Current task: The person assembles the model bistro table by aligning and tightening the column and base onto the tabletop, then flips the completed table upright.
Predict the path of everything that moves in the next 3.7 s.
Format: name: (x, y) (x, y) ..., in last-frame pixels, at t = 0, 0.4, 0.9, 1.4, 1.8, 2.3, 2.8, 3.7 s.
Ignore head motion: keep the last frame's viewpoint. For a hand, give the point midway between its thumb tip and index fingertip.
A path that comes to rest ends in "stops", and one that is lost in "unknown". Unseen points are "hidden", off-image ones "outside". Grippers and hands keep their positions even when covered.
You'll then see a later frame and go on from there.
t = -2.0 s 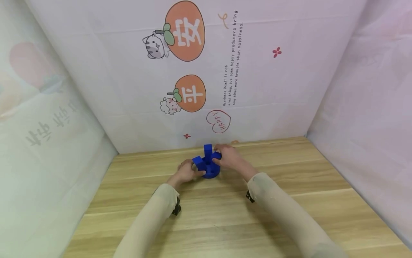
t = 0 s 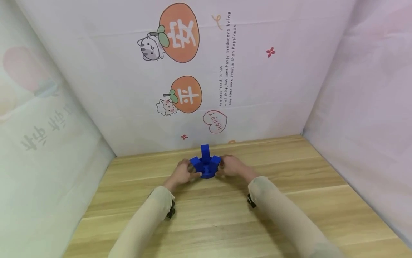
blue model bistro table: (206, 168) (206, 168) (205, 167) (205, 163) (205, 159) stops
blue plastic table leg: (214, 163) (215, 163) (214, 161) (214, 155) (214, 149) (213, 145) (213, 144) hidden
left hand: (202, 168) (202, 169) (201, 170) (202, 165) (203, 166) (201, 163) (199, 160) (200, 156)
right hand: (222, 169) (220, 169) (220, 169) (219, 166) (219, 158) (220, 155) stops

